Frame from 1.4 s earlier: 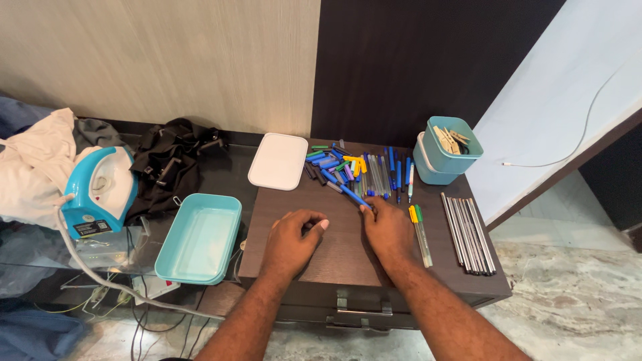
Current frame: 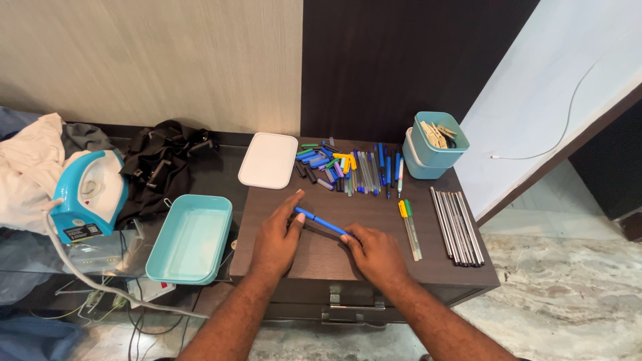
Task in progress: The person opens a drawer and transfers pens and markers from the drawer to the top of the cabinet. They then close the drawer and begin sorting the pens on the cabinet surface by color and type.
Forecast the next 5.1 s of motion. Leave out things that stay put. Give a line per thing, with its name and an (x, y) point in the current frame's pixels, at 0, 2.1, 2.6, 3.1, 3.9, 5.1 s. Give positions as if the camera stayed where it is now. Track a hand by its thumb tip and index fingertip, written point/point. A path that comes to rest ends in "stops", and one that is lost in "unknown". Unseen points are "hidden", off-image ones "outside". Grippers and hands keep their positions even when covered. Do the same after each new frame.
blue pen: (322, 222) (349, 231) stops
left hand: (303, 218)/(301, 191) (311, 222)/(307, 201) (310, 224)/(306, 203) stops

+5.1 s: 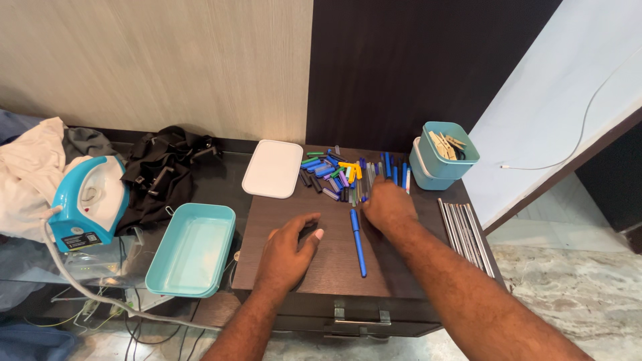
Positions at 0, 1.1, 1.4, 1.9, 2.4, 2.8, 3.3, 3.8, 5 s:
clear green pen: hidden (392, 182) (402, 220) hidden hidden hidden hidden hidden (346, 153)
right hand: (369, 204)/(381, 188) (405, 188)/(403, 185) (412, 202)/(407, 204) (358, 196)/(358, 189) (340, 191)/(342, 189) (346, 188)/(350, 186) (356, 184)/(361, 184) (363, 177)/(367, 178) (354, 156)/(362, 160)

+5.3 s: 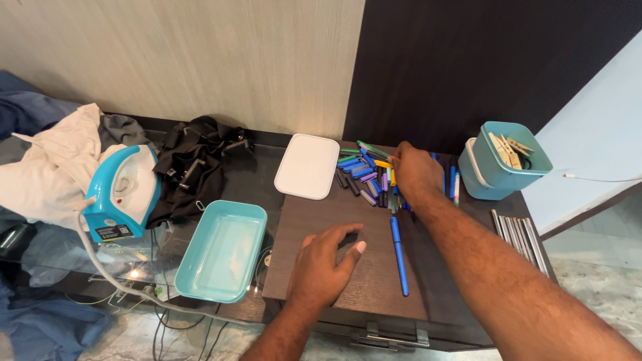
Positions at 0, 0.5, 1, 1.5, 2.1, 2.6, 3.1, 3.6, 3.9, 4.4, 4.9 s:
clear green pen: (379, 151) (384, 145) (368, 145) (360, 146) (368, 151) (375, 151) (413, 216) (414, 250) (409, 244) (395, 245) (398, 253)
green pen cap: hidden hidden hidden hidden hidden (377, 136) (397, 202) (398, 253) (389, 247) (373, 238) (383, 246)
left hand: (363, 248)/(358, 228) (362, 247)/(357, 229) (363, 245)/(358, 226) (362, 246)/(357, 228) (361, 247)/(357, 229) (360, 245)/(356, 228) (360, 247)/(355, 229) (386, 252)/(383, 231) (394, 254)/(393, 245) (365, 226)/(369, 231) (377, 231)/(375, 237)
right hand: (389, 157)/(398, 160) (393, 151)/(396, 155) (383, 148)/(371, 139) (381, 153)/(371, 150) (384, 159)/(372, 154) (393, 155)/(376, 140) (406, 219)/(395, 211) (404, 262)/(406, 255) (406, 261)/(407, 254) (413, 259)/(413, 251) (408, 266)/(407, 254)

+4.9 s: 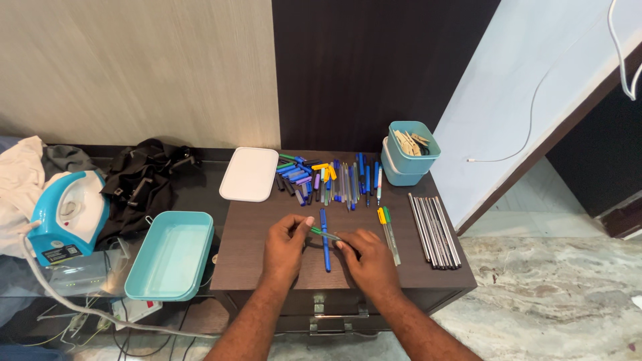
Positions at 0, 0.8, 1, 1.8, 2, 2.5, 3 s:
clear green pen: (332, 237) (335, 234) (349, 217) (367, 229) (372, 232) (382, 239) (382, 239)
green pen cap: (316, 231) (324, 216) (344, 207) (373, 211) stops
left hand: (312, 220)/(313, 226) (323, 224)/(318, 215) (320, 220)/(312, 207) (322, 222)/(316, 216) stops
right hand: (339, 245)/(338, 236) (341, 247)/(339, 227) (350, 243)/(345, 223) (362, 240)/(371, 222) (373, 218)/(377, 203) (377, 202)/(388, 206) (397, 203)/(398, 197)

